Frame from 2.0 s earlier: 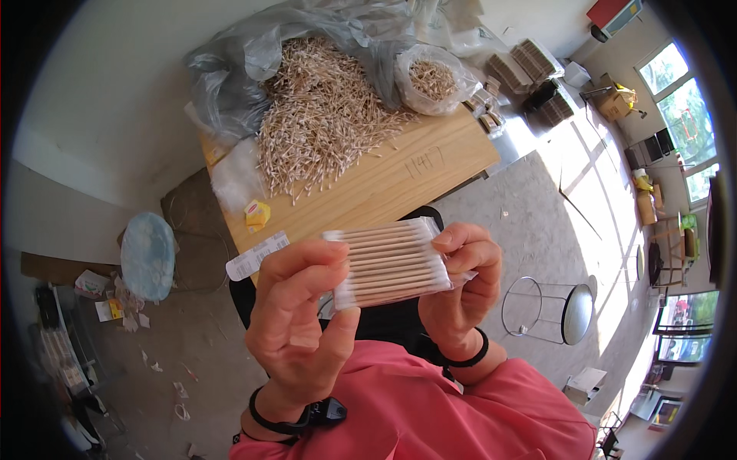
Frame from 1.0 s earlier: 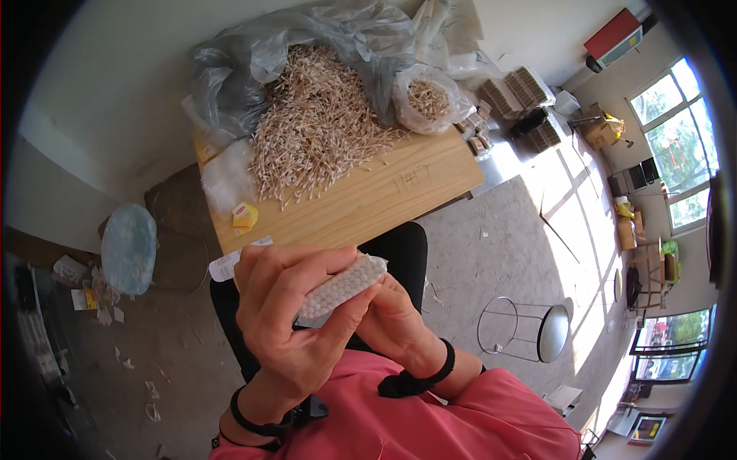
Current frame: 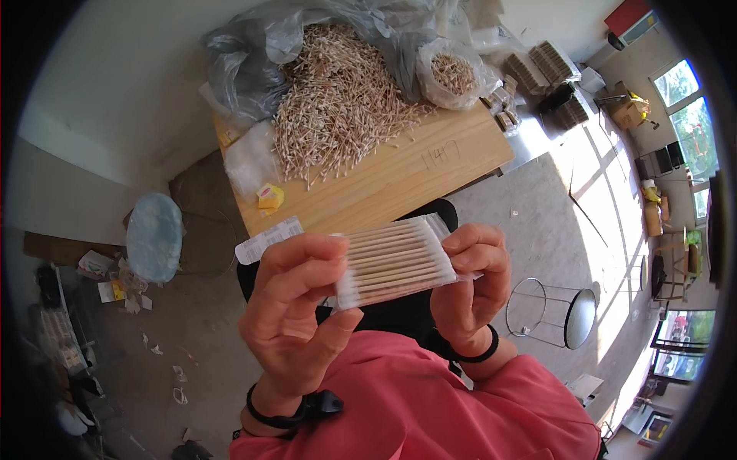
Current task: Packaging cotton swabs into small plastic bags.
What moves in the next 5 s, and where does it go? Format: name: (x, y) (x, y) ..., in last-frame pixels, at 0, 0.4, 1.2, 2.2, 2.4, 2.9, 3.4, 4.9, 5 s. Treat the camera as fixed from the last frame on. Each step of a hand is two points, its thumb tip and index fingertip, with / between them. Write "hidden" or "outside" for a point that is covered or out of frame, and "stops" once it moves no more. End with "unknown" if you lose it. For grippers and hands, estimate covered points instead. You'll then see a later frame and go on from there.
filled clear packet of cotton swabs: (394, 262) (393, 257) (387, 243) (340, 220) (348, 229) (479, 147) hidden hidden hidden
left hand: (363, 320)/(336, 264) (348, 301)/(343, 269) (360, 268)/(347, 231) (335, 222)/(337, 216) (339, 228)/(337, 224) (316, 259)/(316, 254) (248, 208)/(239, 209) (253, 273)/(236, 265) (278, 282)/(257, 273)
right hand: (443, 261)/(449, 260) (423, 282)/(443, 270) (418, 247)/(428, 234) (355, 225)/(351, 220) (356, 228)/(360, 225) (494, 147)/(490, 153) (466, 181)/(460, 177) (303, 248)/(308, 250) (300, 248)/(311, 251)

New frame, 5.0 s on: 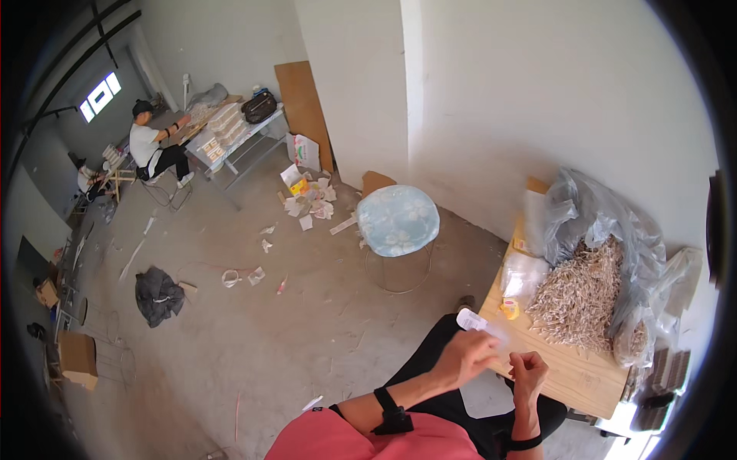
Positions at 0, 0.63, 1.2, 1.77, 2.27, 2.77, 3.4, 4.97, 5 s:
small clear plastic bag: (495, 337) (500, 344) (492, 328) (472, 321) (444, 297) (451, 302) (465, 319) (442, 311) (445, 312)
left hand: (494, 359)/(494, 342) (497, 365)/(494, 361) (486, 345)/(484, 344) (470, 339)/(474, 334) (447, 307)/(444, 304) (455, 319)/(453, 312) (454, 329)/(471, 304) (442, 310)/(438, 313) (443, 311)/(440, 314)
right hand: (513, 355)/(514, 362) (500, 354)/(502, 362) (501, 339)/(509, 342) (480, 335)/(488, 330) (467, 354)/(476, 335) (477, 327)/(483, 315) (477, 312)/(478, 306) (459, 317)/(463, 314) (461, 317)/(464, 315)

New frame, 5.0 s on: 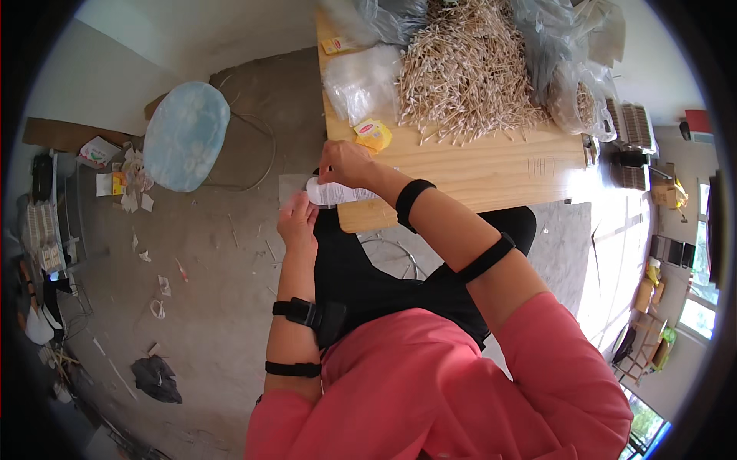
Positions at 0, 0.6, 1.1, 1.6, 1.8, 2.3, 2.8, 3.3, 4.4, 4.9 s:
small clear plastic bag: (302, 191) (319, 193) (326, 184) (321, 190) stops
left hand: (298, 191)/(301, 191) (325, 216)/(285, 203) (346, 205)/(343, 169) (416, 144)/(414, 137) (416, 166)/(417, 163) (408, 201)/(408, 197) (411, 207)/(415, 198) (416, 210)/(421, 199) (413, 206)/(421, 190) (413, 204)/(422, 180)
right hand: (323, 181)/(326, 175) (352, 159)/(353, 156) (423, 192)/(424, 189) (459, 141)/(467, 142) (466, 159)/(469, 156) (430, 164)/(440, 160) (437, 187)/(439, 187) (431, 194)/(436, 192) (446, 174)/(448, 176) (456, 155)/(462, 157)

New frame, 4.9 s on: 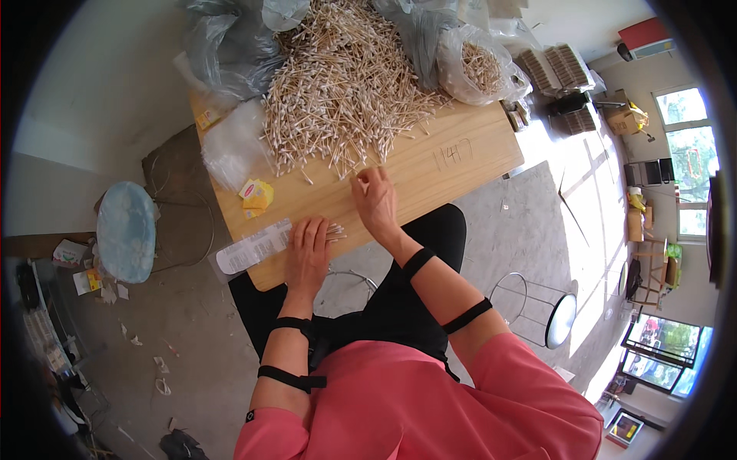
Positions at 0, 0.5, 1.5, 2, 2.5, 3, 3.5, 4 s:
right hand: (352, 180)/(360, 180) (353, 195)/(362, 195) (351, 218)/(355, 214) (347, 211)/(348, 207) (364, 161)/(367, 163) (363, 197)/(368, 195) (329, 187)/(338, 187) (356, 190)/(355, 185)

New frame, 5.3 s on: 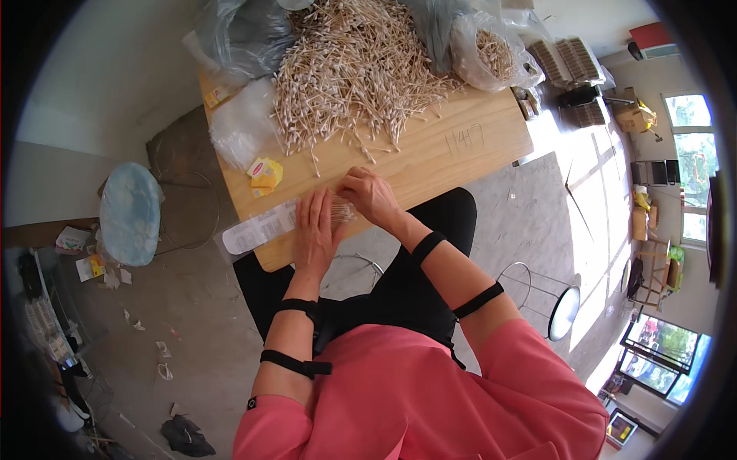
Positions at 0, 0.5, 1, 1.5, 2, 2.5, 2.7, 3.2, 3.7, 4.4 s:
small bunch of wooden cotton swabs: (335, 213) (334, 205) (333, 205) (332, 206) (334, 206) (328, 205) (307, 214) (291, 217) stops
left hand: (341, 224)/(331, 191) (336, 220)/(311, 182) (329, 241)/(323, 198) (337, 247)/(326, 198) (313, 197)/(296, 173) (314, 196)/(301, 172) (293, 209)/(278, 188) (285, 251)/(261, 227) (315, 248)/(286, 206) (271, 225)/(259, 224)
right hand: (345, 188)/(345, 185) (367, 210)/(371, 185) (354, 220)/(350, 192) (335, 244)/(341, 203) (361, 185)/(363, 167) (349, 185)/(342, 169) (325, 191)/(314, 178) (305, 234)/(294, 201) (305, 223)/(296, 196) (309, 222)/(299, 194)

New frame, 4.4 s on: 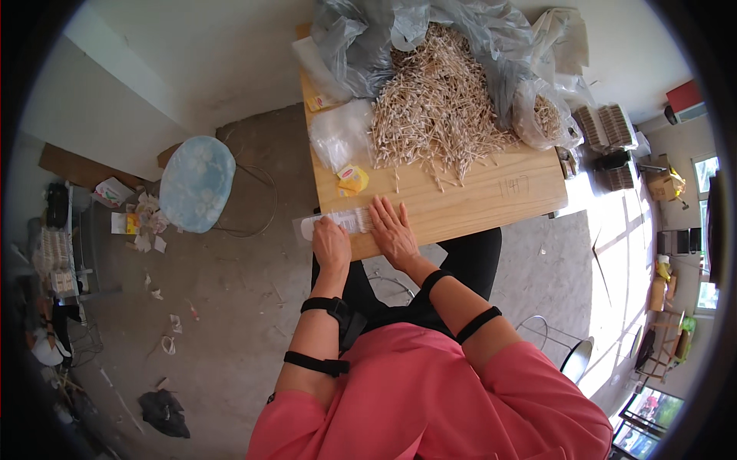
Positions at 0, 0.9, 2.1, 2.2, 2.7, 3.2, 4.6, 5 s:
small bunch of wooden cotton swabs: (362, 220) (356, 222) (352, 225) (351, 225) (346, 222) (348, 221) (334, 229) (338, 228)
left hand: (340, 227)/(330, 222) (339, 227)/(334, 231) (328, 229)/(323, 225) (330, 231)/(324, 227) (325, 227)/(319, 224) (329, 228)/(322, 223) (316, 215)/(318, 223) (315, 217)/(318, 222)
right hand: (375, 232)/(372, 205) (353, 239)/(346, 213) (353, 252)/(343, 229) (353, 253)/(342, 230) (354, 246)/(350, 219) (354, 248)/(350, 220) (349, 221)/(348, 194) (357, 225)/(356, 198)

